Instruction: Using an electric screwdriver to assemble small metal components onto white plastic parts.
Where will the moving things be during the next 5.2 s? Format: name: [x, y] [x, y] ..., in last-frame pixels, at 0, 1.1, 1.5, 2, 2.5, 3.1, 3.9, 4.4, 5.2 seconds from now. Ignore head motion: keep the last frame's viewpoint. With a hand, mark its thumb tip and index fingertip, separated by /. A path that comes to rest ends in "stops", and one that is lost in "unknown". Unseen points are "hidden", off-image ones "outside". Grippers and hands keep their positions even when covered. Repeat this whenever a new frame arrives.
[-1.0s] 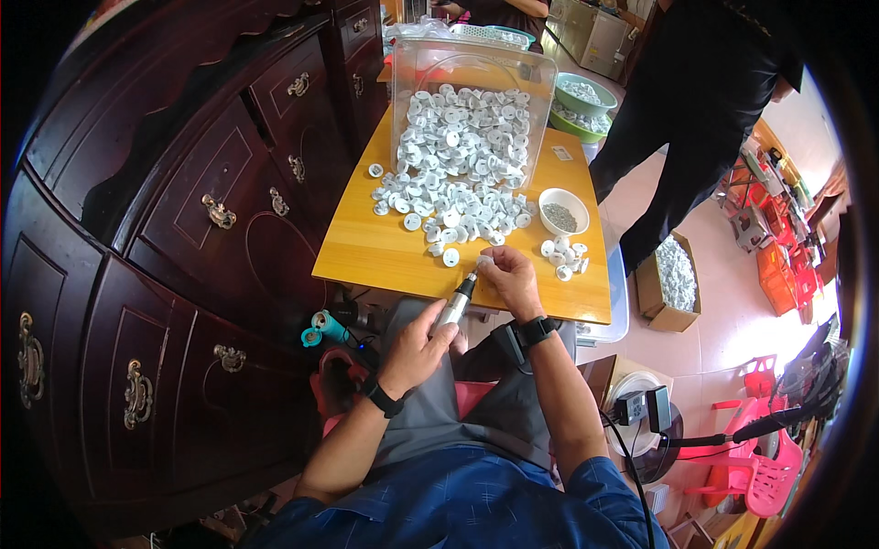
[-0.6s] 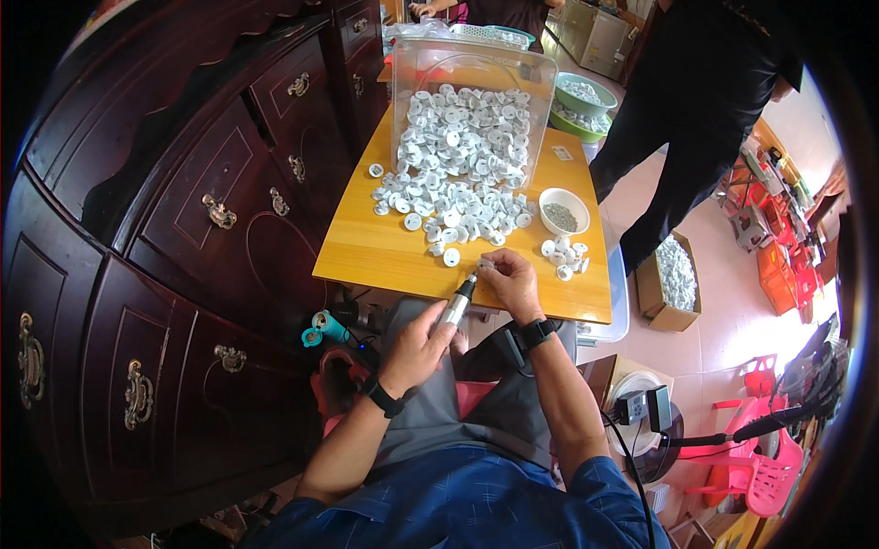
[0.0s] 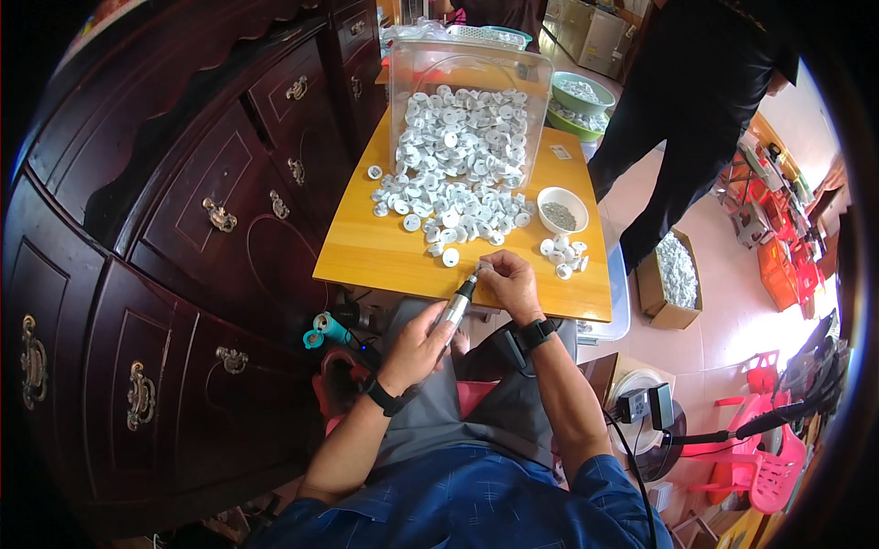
silver electric screwdriver: [456, 306] [457, 308] [461, 305] [468, 303] [466, 305] [465, 311] [442, 293] [438, 290] [451, 302]
round white plastic part: [450, 257] [450, 257] [450, 257] [450, 257] [450, 257] [450, 257] [450, 257] [462, 257] [482, 259]
small metal screw: hidden hidden hidden [496, 258] [493, 264] [490, 269] [462, 247] hidden hidden
left hand: [454, 322]/[458, 307] [452, 330]/[453, 309] [455, 331]/[457, 309] [458, 329]/[458, 303] [459, 331]/[459, 303] [457, 324]/[463, 305] [444, 318]/[432, 294] [440, 314]/[427, 292] [450, 326]/[441, 303]
right hand: [481, 269]/[482, 262] [551, 216]/[555, 213] [557, 207]/[559, 206] [504, 251]/[502, 250] [499, 257]/[497, 253] [497, 258]/[496, 252] [482, 248]/[479, 241] [457, 261]/[462, 248] [479, 260]/[478, 254]

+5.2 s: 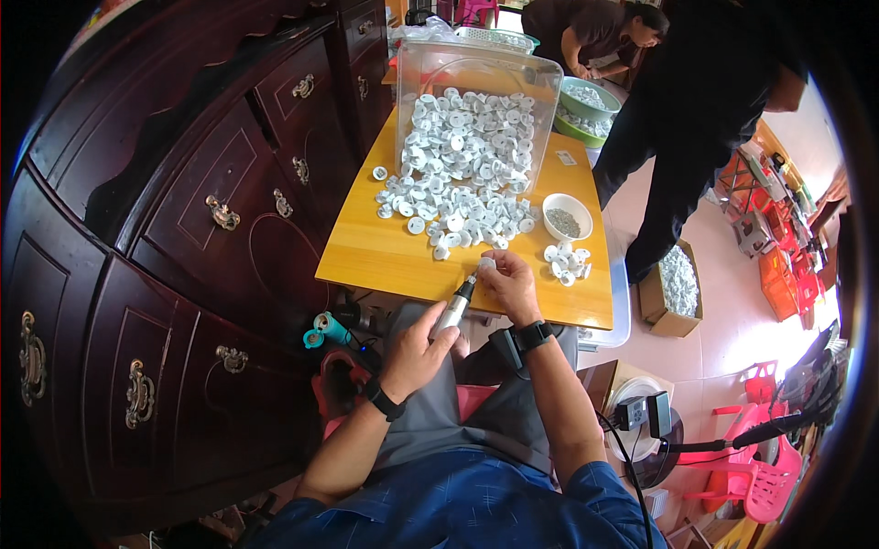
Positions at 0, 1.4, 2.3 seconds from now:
right hand: [483, 265]/[482, 258] [496, 273]/[495, 266] [558, 222]/[561, 220]

